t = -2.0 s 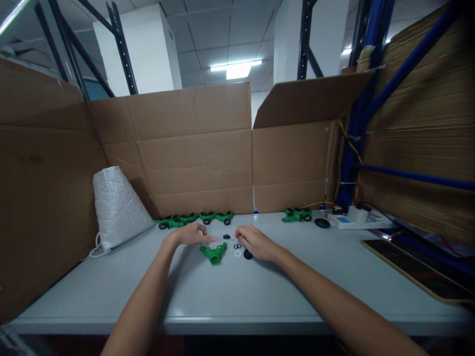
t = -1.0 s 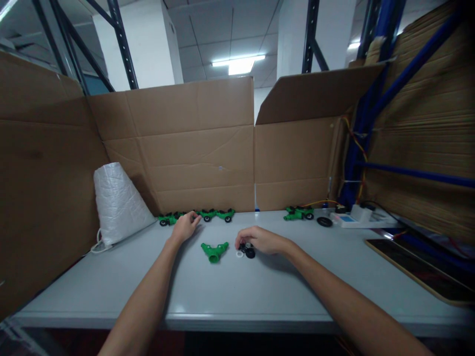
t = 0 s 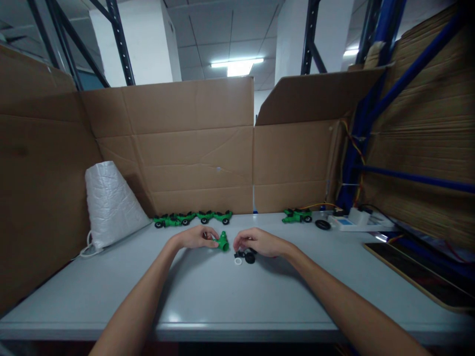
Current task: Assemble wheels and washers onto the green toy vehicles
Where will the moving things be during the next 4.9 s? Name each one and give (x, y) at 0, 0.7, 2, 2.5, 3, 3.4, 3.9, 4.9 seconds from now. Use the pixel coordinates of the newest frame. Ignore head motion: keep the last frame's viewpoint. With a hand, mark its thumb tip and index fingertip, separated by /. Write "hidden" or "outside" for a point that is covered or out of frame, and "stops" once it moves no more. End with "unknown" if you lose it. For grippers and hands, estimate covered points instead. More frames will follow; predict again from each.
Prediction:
green Y-shaped toy body: (222, 242) (223, 246) (227, 242) (231, 240) (230, 239) stops
black toy wheel: (250, 258) (252, 269) stops
left hand: (220, 247)/(219, 242) (218, 247)/(222, 243) (224, 242)/(226, 238) (228, 238)/(232, 236) (224, 230)/(225, 231) (212, 224)/(208, 227) (202, 229)/(202, 228) (203, 222)/(198, 227)
right hand: (243, 245)/(236, 250) (241, 250)/(237, 256) (245, 251)/(244, 251) (244, 249)/(241, 252) (244, 239)/(244, 243) (253, 228)/(254, 230) (260, 226)/(260, 229) (264, 218)/(264, 228)

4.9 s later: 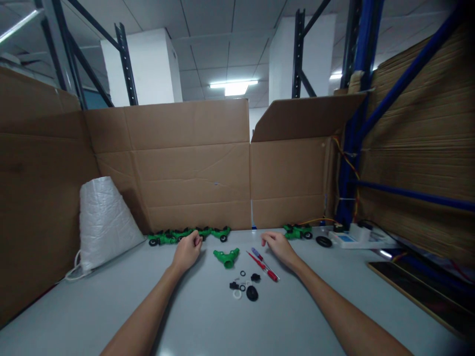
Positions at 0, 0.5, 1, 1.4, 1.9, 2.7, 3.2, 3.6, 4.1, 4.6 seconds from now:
left hand: (201, 239)/(195, 245) (202, 242)/(202, 248) (202, 242)/(202, 247) (202, 241)/(202, 246) (203, 240)/(203, 246) (202, 241)/(203, 244) (202, 240)/(203, 243) (203, 240)/(204, 243) (208, 242)/(206, 245) (212, 241)/(211, 244)
right hand: (263, 235)/(264, 245) (261, 237)/(263, 247) (258, 239)/(260, 245) (257, 236)/(259, 241) (256, 236)/(258, 241) (256, 235)/(259, 240) (256, 237)/(258, 239) (258, 239)/(258, 239) (261, 240)/(259, 239) (255, 243)/(252, 242)

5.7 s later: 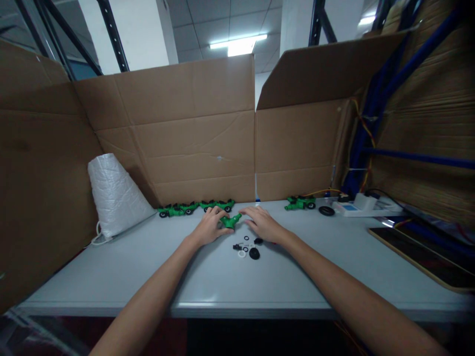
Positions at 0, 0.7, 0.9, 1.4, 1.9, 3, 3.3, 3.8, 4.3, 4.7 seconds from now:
green Y-shaped toy body: (230, 222) (232, 216) (233, 213) (233, 213) (233, 211) (232, 205) (233, 203) (232, 205) (231, 206) (228, 205)
left hand: (234, 233)/(230, 219) (234, 227)/(234, 209) (233, 223)/(231, 201) (229, 219)/(229, 201) (230, 218)/(230, 199) (223, 205)/(227, 206) (231, 213)/(227, 205) (229, 210)/(226, 208) (226, 209)/(225, 210) (228, 209)/(225, 203)
right hand: (246, 220)/(237, 215) (247, 211)/(244, 209) (247, 208)/(245, 207) (247, 207)/(245, 206) (246, 207)/(244, 207) (243, 211)/(247, 210) (244, 210)/(248, 211) (243, 211)/(247, 212) (242, 212)/(246, 213) (241, 213)/(241, 213)

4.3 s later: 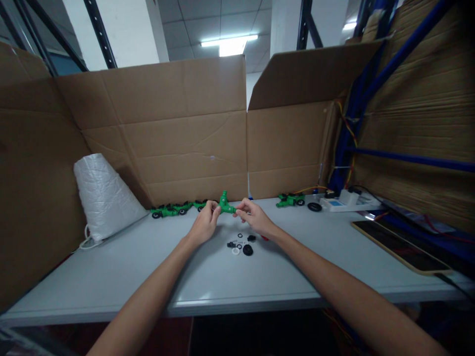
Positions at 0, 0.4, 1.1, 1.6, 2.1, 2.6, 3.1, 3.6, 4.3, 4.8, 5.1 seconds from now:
left hand: (220, 208)/(219, 210) (221, 208)/(218, 202) (217, 207)/(212, 200) (218, 207)/(214, 198) (218, 210)/(216, 199) (220, 203)/(217, 200) (221, 204)/(223, 206) (227, 205)/(225, 205) (226, 203)/(223, 207) (230, 208)/(226, 205) (230, 208)/(227, 209)
right hand: (236, 211)/(239, 211) (234, 211)/(235, 211) (231, 208)/(228, 208) (236, 203)/(230, 202) (236, 202)/(231, 200) (230, 209)/(228, 204) (235, 206)/(232, 205) (233, 207)/(232, 207) (232, 209)/(229, 210) (239, 208)/(237, 204) (239, 209)/(235, 206)

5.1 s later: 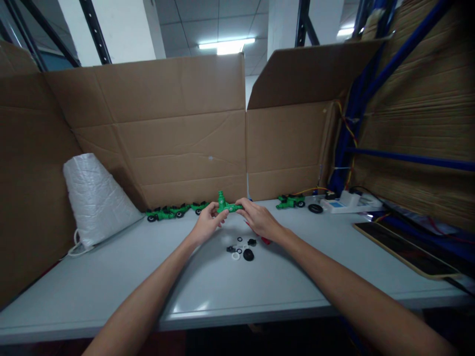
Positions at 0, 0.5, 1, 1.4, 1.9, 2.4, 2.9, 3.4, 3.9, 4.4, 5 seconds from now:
green Y-shaped toy body: (223, 205) (223, 207) (221, 213) (217, 212) (217, 213) (221, 213) (221, 213) (225, 215) (224, 214) (219, 208) (209, 202)
left hand: (229, 211)/(226, 212) (228, 210)/(226, 211) (228, 211)/(225, 216) (229, 215)/(225, 214) (229, 215)/(223, 218) (228, 220)/(224, 214) (228, 221)/(226, 211) (230, 222)/(232, 208) (225, 220)/(231, 208) (224, 211)/(222, 210) (215, 203)/(211, 211)
right hand: (238, 212)/(235, 208) (236, 216)/(232, 211) (238, 218)/(233, 215) (238, 217)/(231, 211) (238, 218)/(235, 215) (236, 218)/(236, 215) (235, 214)/(234, 212) (241, 210)/(239, 210) (240, 212)/(235, 209) (234, 219)/(230, 218) (234, 225)/(237, 230)

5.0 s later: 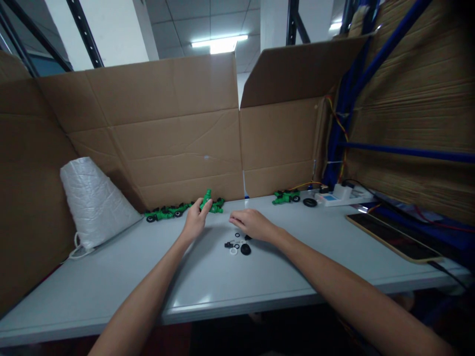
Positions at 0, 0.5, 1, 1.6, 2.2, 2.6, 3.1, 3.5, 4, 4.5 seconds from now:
green Y-shaped toy body: (206, 201) (202, 199) (216, 205) (212, 213) (218, 218) (216, 216) (219, 214) (229, 217) (220, 214) (209, 207)
small elongated black plastic part: (229, 244) (230, 241) (231, 228) (232, 213) hidden hidden hidden (237, 211) (237, 210) (237, 218)
left hand: (212, 201)/(208, 209) (207, 199)/(206, 202) (214, 203)/(210, 209) (212, 202)/(204, 214) (220, 208)/(215, 218) (219, 207)/(214, 217) (219, 206)/(213, 218) (232, 218)/(230, 220) (223, 209)/(221, 216) (215, 205)/(211, 210)
right hand: (231, 221)/(234, 227) (224, 248)/(228, 238) (227, 219)/(232, 224) (230, 217)/(226, 212) (231, 212)/(227, 214) (231, 209)/(231, 210) (234, 206)/(232, 206) (235, 200)/(233, 205) (236, 201)/(235, 211) (230, 221)/(231, 220)

